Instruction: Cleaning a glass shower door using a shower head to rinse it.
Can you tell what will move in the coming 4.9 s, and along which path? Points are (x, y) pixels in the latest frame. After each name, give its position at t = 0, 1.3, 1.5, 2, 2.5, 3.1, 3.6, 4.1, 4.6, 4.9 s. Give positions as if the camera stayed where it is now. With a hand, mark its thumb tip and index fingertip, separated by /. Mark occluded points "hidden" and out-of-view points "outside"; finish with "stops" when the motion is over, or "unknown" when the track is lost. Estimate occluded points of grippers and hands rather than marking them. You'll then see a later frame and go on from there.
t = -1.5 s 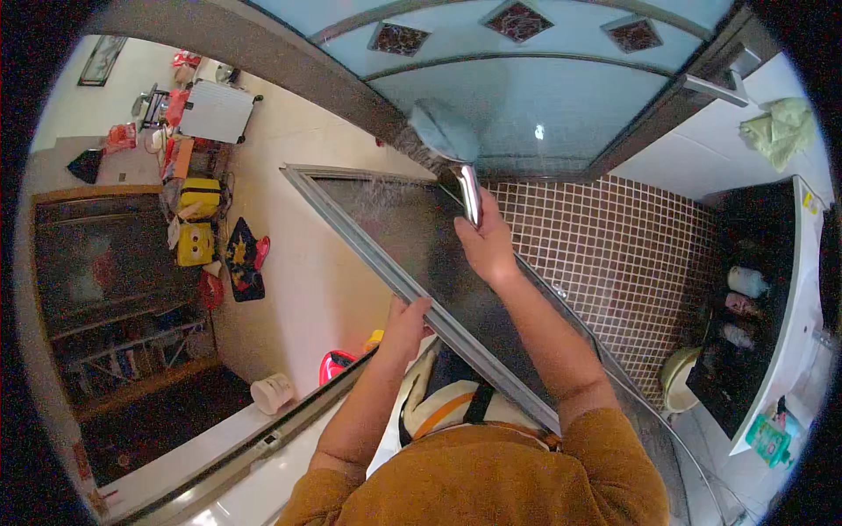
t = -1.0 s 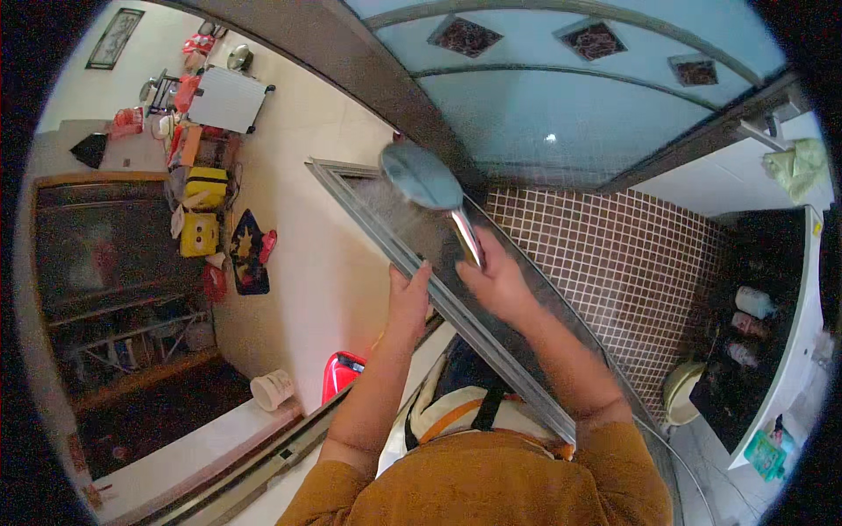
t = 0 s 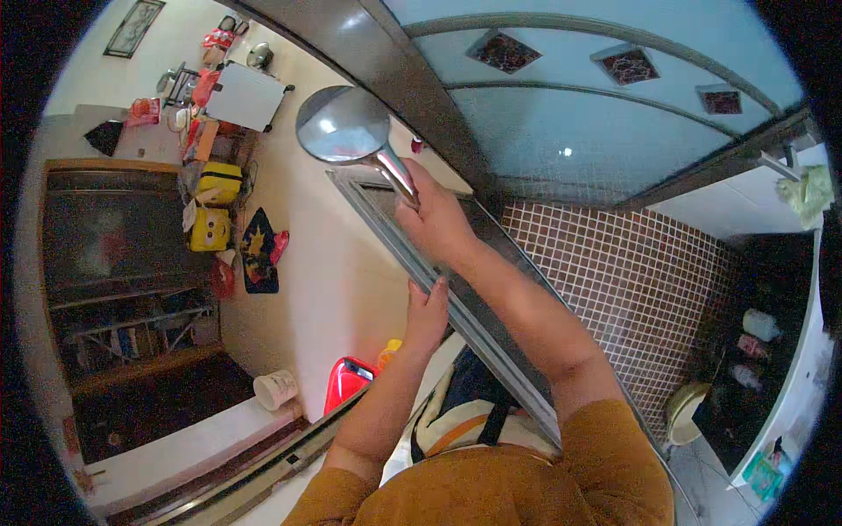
chrome handheld shower head: (350, 131) (386, 145) (389, 152) (397, 152) (389, 162) (404, 197) (488, 272) (556, 309) (528, 263) (555, 240)
gray metal-framed screen panel: (500, 309) (489, 304) (489, 300) (491, 302) (493, 305) (496, 311) (511, 319) (529, 339) (534, 337) (541, 326)
left hand: (445, 282)/(432, 265) (436, 286)/(428, 273) (439, 285)/(433, 276) (441, 286)/(427, 268) (439, 287)/(429, 270) (439, 286)/(426, 266) (442, 284)/(430, 267) (432, 273)/(424, 265) stops
right hand: (405, 202)/(408, 161) (431, 197)/(437, 166) (429, 211)/(438, 182) (423, 217)/(439, 188) (419, 223)/(433, 193) (437, 257)/(446, 228) (514, 335)/(519, 308) (566, 374)/(574, 348) (539, 326)/(546, 305) (559, 297)/(568, 281)

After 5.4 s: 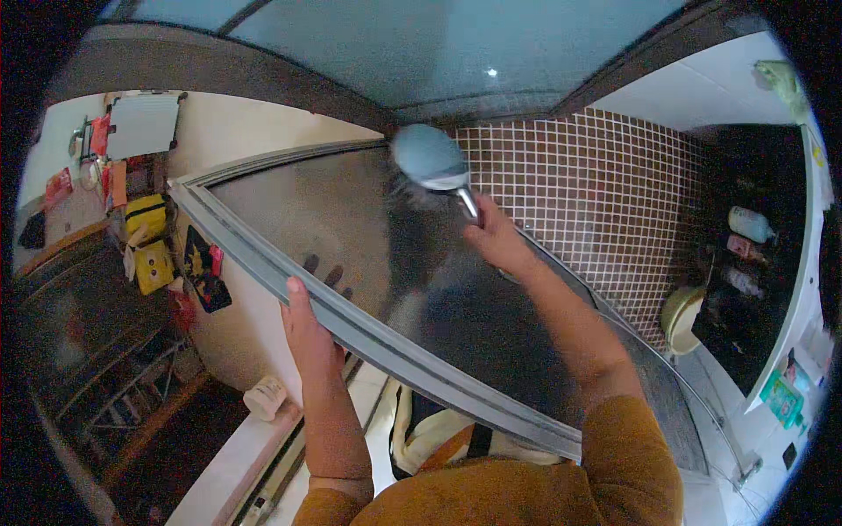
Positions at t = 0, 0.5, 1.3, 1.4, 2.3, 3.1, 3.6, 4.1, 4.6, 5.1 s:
chrome handheld shower head: (434, 164) (358, 152) (330, 137) (320, 134) (284, 117) (340, 108) (350, 109) (364, 113) (362, 113) (374, 110)
gray metal-framed screen panel: (447, 289) (414, 288) (351, 287) (351, 287) (351, 287) (385, 284) (383, 282) (378, 279) (378, 280) (363, 274)
left hand: (290, 277)/(300, 262) (289, 290)/(302, 271) (296, 503)/outside (300, 505)/outside outside (321, 309)/(257, 289) (324, 314)/(264, 288) (326, 309)/(264, 282) (328, 312)/(272, 288) (330, 300)/(272, 279)
right hand: (465, 228)/(470, 201) (398, 217)/(401, 187) (367, 211)/(366, 178) (361, 208)/(360, 172) (327, 185)/(332, 145) (375, 175)/(381, 140) (382, 168)/(388, 139) (390, 168)/(396, 144) stops

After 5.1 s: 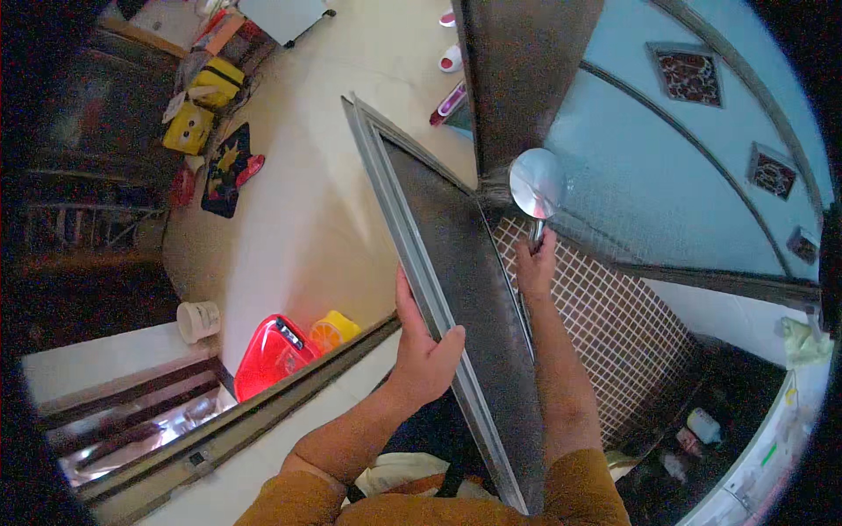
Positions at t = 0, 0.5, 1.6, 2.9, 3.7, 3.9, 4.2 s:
chrome handheld shower head: (537, 188) (532, 188) (497, 150) (520, 191) (538, 210) (542, 239) (539, 239)
gray metal-framed screen panel: (480, 322) (488, 324) (484, 316) (484, 318) (493, 324) (500, 325) (500, 329)
right hand: (519, 243)/(534, 229) (518, 242)/(536, 227) (490, 222)/(509, 199) (509, 248)/(526, 232) (525, 264)/(541, 249) (532, 284)/(544, 273) (530, 286)/(541, 277)

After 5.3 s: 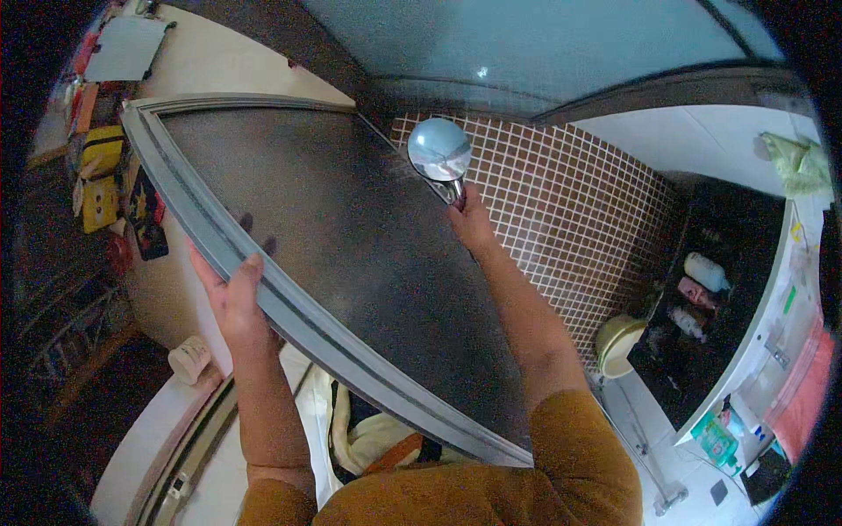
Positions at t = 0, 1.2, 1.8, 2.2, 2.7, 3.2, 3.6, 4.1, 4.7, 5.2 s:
chrome handheld shower head: (441, 154) (529, 245) (546, 273) (529, 256) (469, 257) (445, 229) (450, 167) (405, 134) (347, 78) (320, 68)
gray metal-framed screen panel: (388, 263) (444, 300) (447, 308) (451, 307) (431, 307) (415, 301) (410, 296) (390, 288) (370, 277) (363, 273)
left hand: (253, 259)/(201, 220) (241, 246)/(203, 211) (236, 249)/(205, 214) (245, 243)/(203, 205) (245, 254)/(208, 212) (247, 255)/(205, 214) (249, 257)/(200, 214) (256, 258)/(196, 214) (261, 262)/(206, 222) (260, 264)/(205, 223)
right hand: (451, 208)/(459, 191) (523, 287)/(534, 274) (536, 310)/(550, 299) (523, 295)/(535, 284) (488, 312)/(485, 292) (466, 296)/(461, 278) (458, 230)/(464, 214) (418, 203)/(421, 184) (363, 158)/(370, 139) (336, 151)/(341, 129)

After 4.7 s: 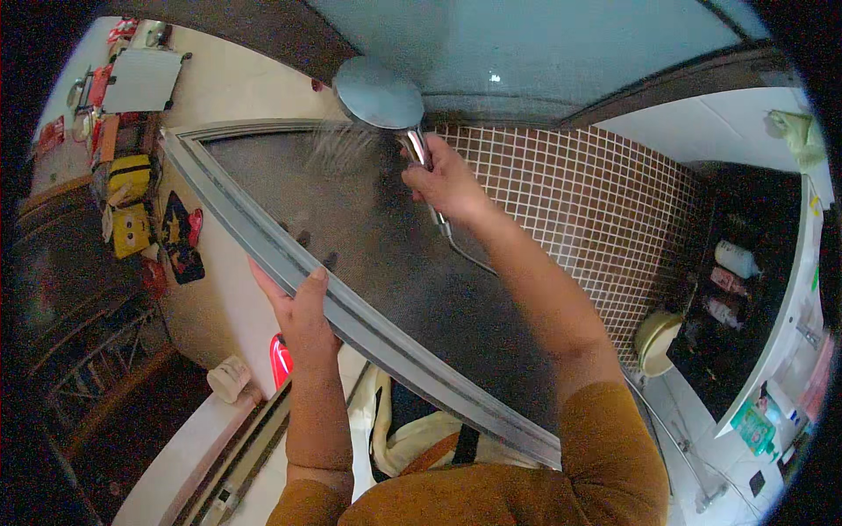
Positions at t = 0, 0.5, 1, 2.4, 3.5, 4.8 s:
chrome handheld shower head: (383, 100) (356, 92) (351, 102) (346, 105) (323, 65) (333, 64)
gray metal-framed screen panel: (424, 283) (417, 279) (419, 275) (415, 279) (414, 278) (406, 278)
right hand: (406, 174)/(410, 155) (380, 169)/(383, 149) (371, 169)/(377, 141) (372, 196)/(380, 174) (350, 148)/(362, 122) (352, 149)/(361, 125)

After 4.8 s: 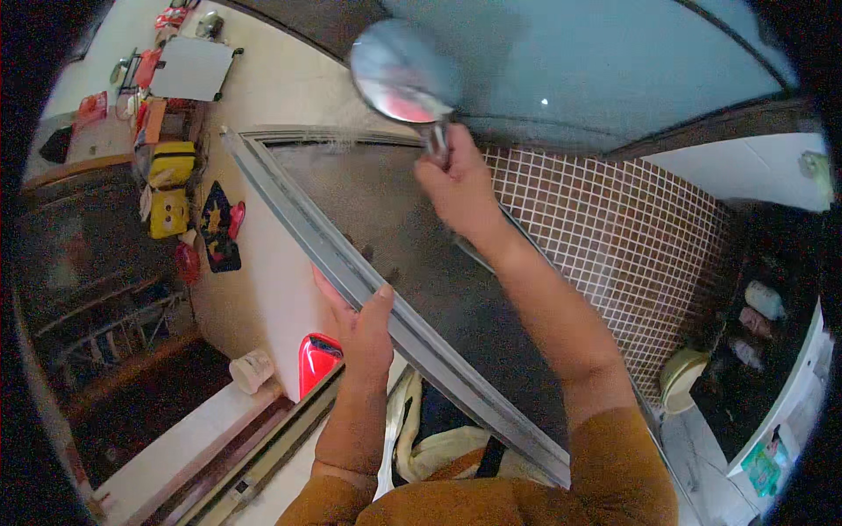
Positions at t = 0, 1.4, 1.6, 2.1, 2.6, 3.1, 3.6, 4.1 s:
chrome handheld shower head: (408, 79) (420, 205) (441, 254) (454, 259) (502, 288) (484, 266) (526, 294) (545, 247)
gray metal-framed screen panel: (463, 295) (479, 313) (481, 314) (486, 317) (496, 316) (496, 319) (495, 318) (505, 321)
left hand: (387, 290)/(322, 252) (363, 268)/(320, 241) (328, 274)/(341, 246) (336, 280)/(370, 252) (364, 292)/(385, 268) (358, 292)/(382, 269) (361, 296)/(371, 264) (361, 289)/(372, 261)
right hand: (421, 164)/(431, 141) (471, 302)/(467, 269) (491, 342)/(487, 301) (496, 349)/(496, 309) (527, 364)/(534, 343) (508, 358)/(503, 329) (542, 364)/(546, 346) (558, 311)/(564, 288)

